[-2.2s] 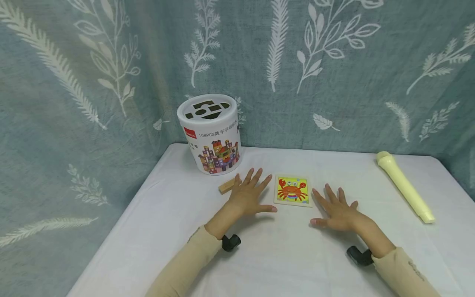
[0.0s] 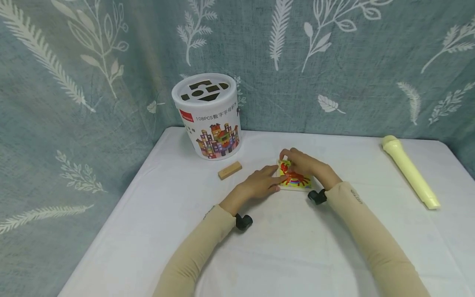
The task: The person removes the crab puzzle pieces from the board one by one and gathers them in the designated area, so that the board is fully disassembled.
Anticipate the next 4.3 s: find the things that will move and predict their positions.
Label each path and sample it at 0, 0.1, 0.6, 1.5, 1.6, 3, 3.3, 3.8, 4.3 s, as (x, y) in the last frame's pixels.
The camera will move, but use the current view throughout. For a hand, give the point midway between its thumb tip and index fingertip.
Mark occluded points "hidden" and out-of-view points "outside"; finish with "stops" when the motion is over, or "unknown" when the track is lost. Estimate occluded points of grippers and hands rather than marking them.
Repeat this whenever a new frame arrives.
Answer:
puzzle piece with crab's left claw: (285, 167) (285, 165) (301, 156) (321, 165) (321, 165) hidden hidden hidden hidden
right hand: (274, 164) (274, 163) (293, 152) (311, 158) (311, 158) (280, 166) (280, 163) (285, 160) (285, 160)

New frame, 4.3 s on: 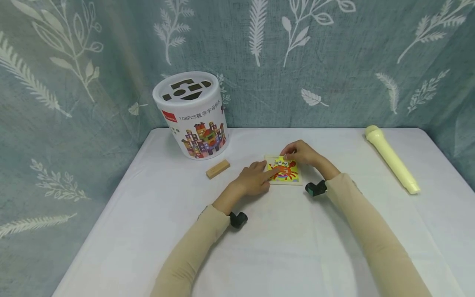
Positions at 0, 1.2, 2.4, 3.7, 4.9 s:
puzzle piece with crab's eyes: (282, 162) (314, 154) (321, 157) (325, 158) (325, 158)
puzzle piece with crab's right claw: (293, 163) (293, 163) (293, 163) (292, 162) (340, 155)
right hand: (272, 156) (302, 148) (301, 151) (279, 163) (325, 154)

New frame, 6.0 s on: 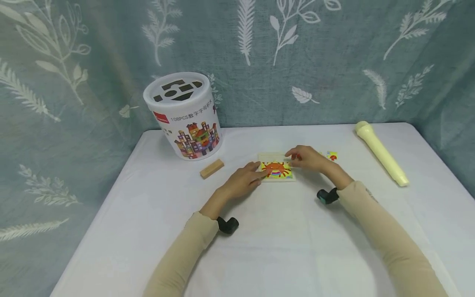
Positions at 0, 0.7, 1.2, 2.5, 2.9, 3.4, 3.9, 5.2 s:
puzzle piece with crab's left side: (266, 166) (267, 167) (267, 167) (302, 166) (303, 167) hidden hidden (304, 168)
puzzle piece with crab's orange body: (276, 167) (276, 167) (276, 167) (276, 167) (276, 167) (276, 167) (276, 166) (290, 159)
right hand: (278, 159) (260, 166) (260, 165) (295, 163) (296, 165) (271, 161) (265, 163) (283, 154)

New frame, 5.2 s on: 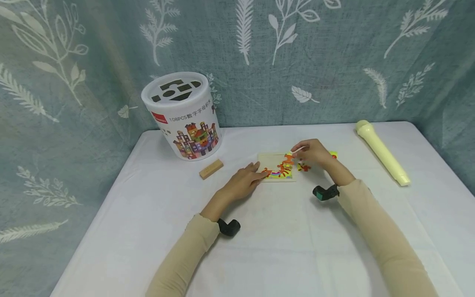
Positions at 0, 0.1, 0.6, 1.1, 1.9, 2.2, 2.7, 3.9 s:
puzzle piece with crab's orange body: (289, 159) (298, 159) (320, 168) stops
puzzle piece with crab's right side: (286, 167) (286, 167) (286, 167) (286, 167) (284, 167) (283, 167) (284, 166) (298, 159)
right hand: (283, 153) (291, 153) (312, 160) (312, 159) (273, 165) (273, 166) (275, 163) (291, 156)

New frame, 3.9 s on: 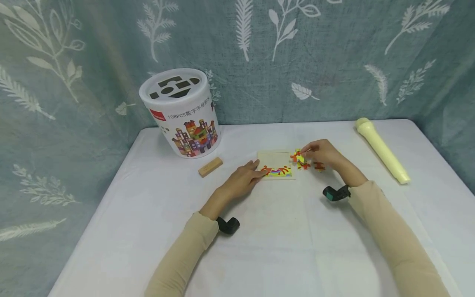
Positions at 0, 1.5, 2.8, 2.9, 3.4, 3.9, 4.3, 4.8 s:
puzzle piece with crab's right side: (298, 157) hidden (335, 166) stops
puzzle piece with crab's left legs: (266, 172) (266, 172) (266, 171) (266, 170) (275, 167) (305, 172) (305, 179) (305, 179)
right hand: (291, 154) (294, 161) (259, 167) (259, 168) (269, 164) (298, 170) stops

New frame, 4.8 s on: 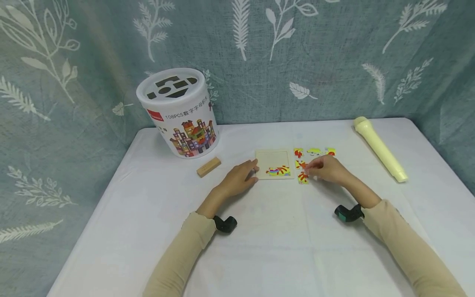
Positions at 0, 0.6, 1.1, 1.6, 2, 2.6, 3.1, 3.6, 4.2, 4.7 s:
puzzle piece with purple stripe: (274, 172) (274, 172) (271, 172) (274, 171) (273, 171) (272, 171) (273, 172) (310, 168) (320, 179) (318, 181)
right hand: (294, 170) (262, 170) (261, 172) (261, 171) (263, 170) (265, 169) (266, 169) (301, 163) (311, 174) (308, 170)

